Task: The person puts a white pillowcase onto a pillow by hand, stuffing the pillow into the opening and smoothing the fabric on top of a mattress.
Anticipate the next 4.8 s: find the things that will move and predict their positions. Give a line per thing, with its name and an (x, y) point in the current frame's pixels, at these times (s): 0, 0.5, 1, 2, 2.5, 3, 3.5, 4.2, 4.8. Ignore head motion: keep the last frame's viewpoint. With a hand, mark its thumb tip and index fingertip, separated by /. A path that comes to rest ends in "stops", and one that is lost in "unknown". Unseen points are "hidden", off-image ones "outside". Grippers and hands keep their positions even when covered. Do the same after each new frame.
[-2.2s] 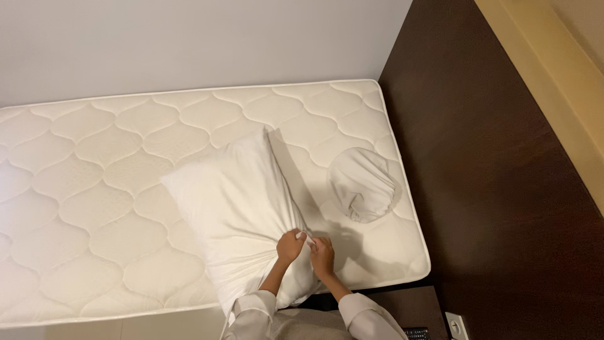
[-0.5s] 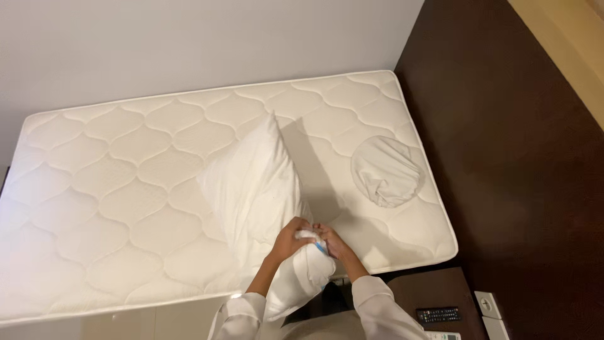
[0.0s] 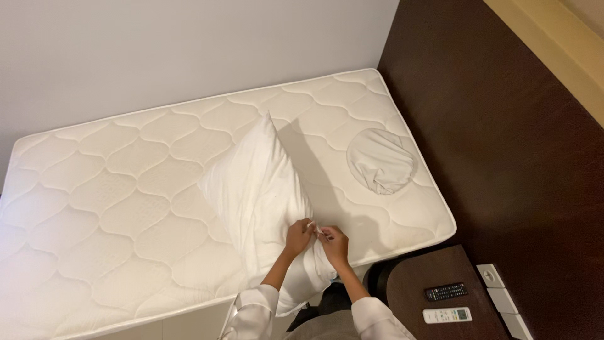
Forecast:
white pillowcase: (260, 192) (273, 181) (257, 181) (213, 218) (203, 234) (210, 233) (206, 244) stops
white pillow with blue tag: (304, 274) (318, 269) (291, 275) (269, 315) (268, 327) (266, 323) (268, 324) (264, 323) (270, 325)
left hand: (318, 221)/(315, 225) (317, 204)/(318, 207) (280, 225)/(281, 232) (261, 265)/(262, 276) (259, 284)/(257, 280) (252, 274)/(251, 284) (260, 291)/(259, 287) (253, 283)/(255, 290) (265, 288)/(265, 282)
right hand: (316, 234)/(319, 228) (337, 210)/(334, 207) (284, 230)/(284, 223) (261, 279)/(264, 270) (264, 271)/(267, 267) (270, 272)/(271, 275) (266, 275)/(264, 271) (265, 282)/(267, 283) (274, 277)/(273, 281)

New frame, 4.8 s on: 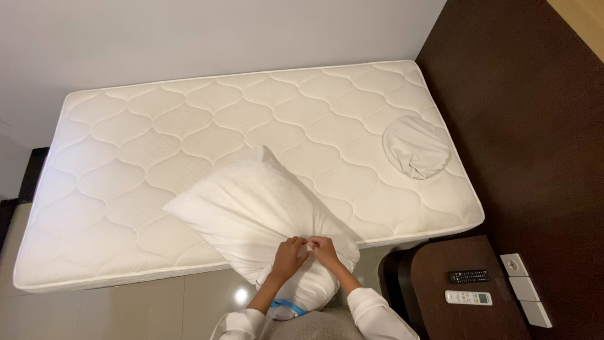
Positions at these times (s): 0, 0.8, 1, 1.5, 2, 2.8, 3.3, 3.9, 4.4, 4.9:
white pillowcase: (255, 203) (255, 205) (254, 206) (254, 206) (252, 204) (252, 204) (248, 207) (246, 206) (247, 206) (262, 193)
white pillow with blue tag: (306, 282) (303, 281) (307, 282) (307, 276) (313, 276) (307, 273) (310, 279) (310, 271) (313, 273) (328, 275)
left hand: (306, 247)/(306, 242) (299, 236)/(296, 246) (313, 249)/(312, 236) (303, 227)/(304, 239) (319, 238)/(317, 232) (311, 227)/(310, 235) (323, 233)/(320, 232) (318, 226)/(316, 233) (321, 229)/(318, 231) (333, 229)/(332, 237)
right hand: (308, 242)/(307, 246) (318, 236)/(314, 234) (312, 238)/(310, 240) (321, 238)/(318, 235) (320, 232)/(317, 234) (325, 226)/(323, 228) (322, 232)/(321, 227) (329, 225)/(326, 228) (320, 230)/(321, 223) (331, 239)/(331, 240)

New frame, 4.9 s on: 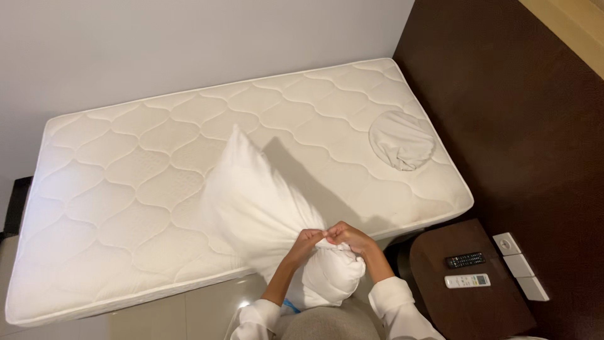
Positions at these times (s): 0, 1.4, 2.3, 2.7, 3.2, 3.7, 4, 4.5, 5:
white pillowcase: (253, 200) (273, 191) (274, 193) (272, 189) (308, 170) (315, 169) (309, 173) (299, 174) (297, 172)
white pillow with blue tag: (327, 275) (315, 275) (322, 273) (316, 275) (325, 273) (309, 275) (305, 279) (309, 281) (304, 275)
left hand: (327, 228)/(327, 236) (314, 240)/(312, 248) (321, 240)/(320, 234) (314, 230)/(312, 241) (333, 227)/(320, 234) (321, 248)/(319, 233) (312, 242)/(308, 240) (313, 251)/(311, 236) (310, 228)/(305, 237)
right hand: (327, 238)/(327, 240) (325, 236)/(323, 235) (325, 226)/(323, 230) (322, 236)/(324, 226) (334, 230)/(334, 233) (319, 228)/(321, 219) (307, 245)/(312, 235) (314, 238)/(313, 241) (313, 235)/(314, 230)

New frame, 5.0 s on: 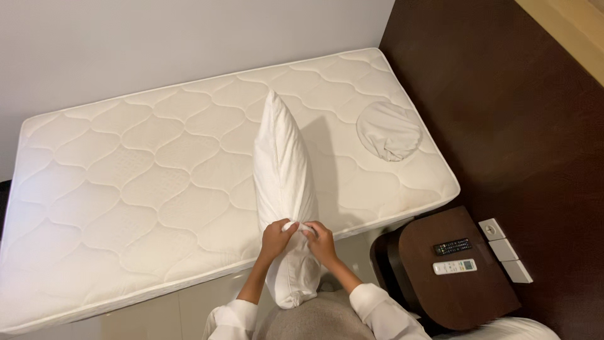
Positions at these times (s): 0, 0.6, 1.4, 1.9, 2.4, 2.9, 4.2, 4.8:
white pillowcase: (284, 166) (280, 168) (269, 171) (249, 173) (244, 177) (244, 182) (237, 182) (234, 183)
white pillow with blue tag: (294, 269) (294, 273) (290, 276) (264, 271) (249, 267) stops
left hand: (299, 222)/(294, 231) (301, 225)/(298, 226) (285, 235)/(281, 223) (257, 228)/(255, 222) (245, 220)/(242, 225) (243, 228)/(245, 222) (259, 230)/(262, 225) (255, 226)/(254, 228)
right hand: (302, 228)/(303, 224) (305, 225)/(303, 222) (301, 221)/(294, 223) (269, 220)/(268, 216) (256, 234)/(259, 222) (263, 225)/(262, 228) (266, 225)/(266, 223) (273, 223)/(271, 224)

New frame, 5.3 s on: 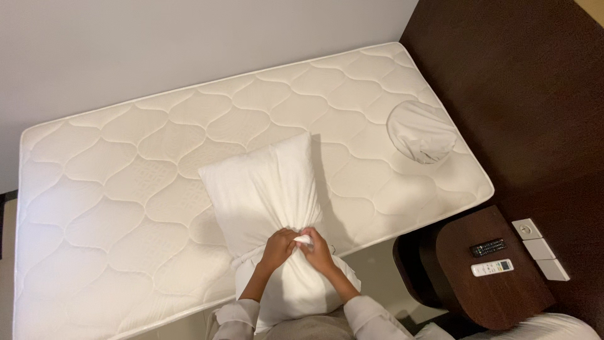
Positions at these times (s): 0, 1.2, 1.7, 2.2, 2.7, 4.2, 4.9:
white pillowcase: (264, 191) (291, 187) (289, 186) (281, 190) (284, 189) (277, 184) (269, 184)
white pillow with blue tag: (296, 284) (309, 281) (312, 279) (307, 290) (302, 290) (290, 291) (283, 290)
left hand: (299, 240)/(303, 236) (312, 235)/(314, 232) (310, 231)/(310, 232) (306, 236)/(305, 231) (303, 224)/(305, 228) (291, 244)/(294, 231) (281, 225)/(276, 230)
right hand: (299, 241)/(304, 234) (316, 233)/(319, 229) (321, 233)/(321, 229) (307, 230)/(302, 232) (310, 231)/(310, 226) (300, 222)/(298, 222) (294, 228)/(292, 224)

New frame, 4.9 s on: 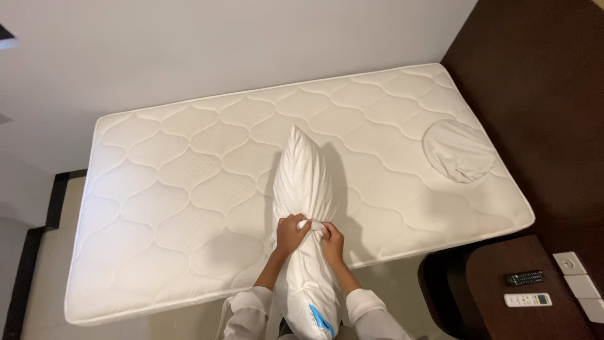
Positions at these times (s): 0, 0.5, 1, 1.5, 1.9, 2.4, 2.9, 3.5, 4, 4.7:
white pillowcase: (304, 181) (289, 190) (286, 193) (280, 194) (293, 193) (282, 196) stops
white pillow with blue tag: (308, 283) (299, 289) (292, 288) (291, 288) (293, 288) (290, 286) stops
left hand: (312, 220)/(306, 226) (301, 242)/(302, 232) (299, 234)/(295, 234) (291, 239)/(292, 226) (304, 242)/(307, 238) (314, 245)/(310, 254) (287, 246)/(288, 247) (287, 240)/(288, 236) (291, 231)/(290, 235) (291, 239)/(293, 235)
right hand: (323, 226)/(321, 223) (306, 231)/(305, 225) (307, 237)/(309, 232) (307, 232)/(305, 227) (306, 239)/(312, 235) (311, 253)/(311, 246) (302, 248)/(301, 244) (297, 244)/(296, 237) (290, 241)/(291, 238) (293, 236)/(293, 236)

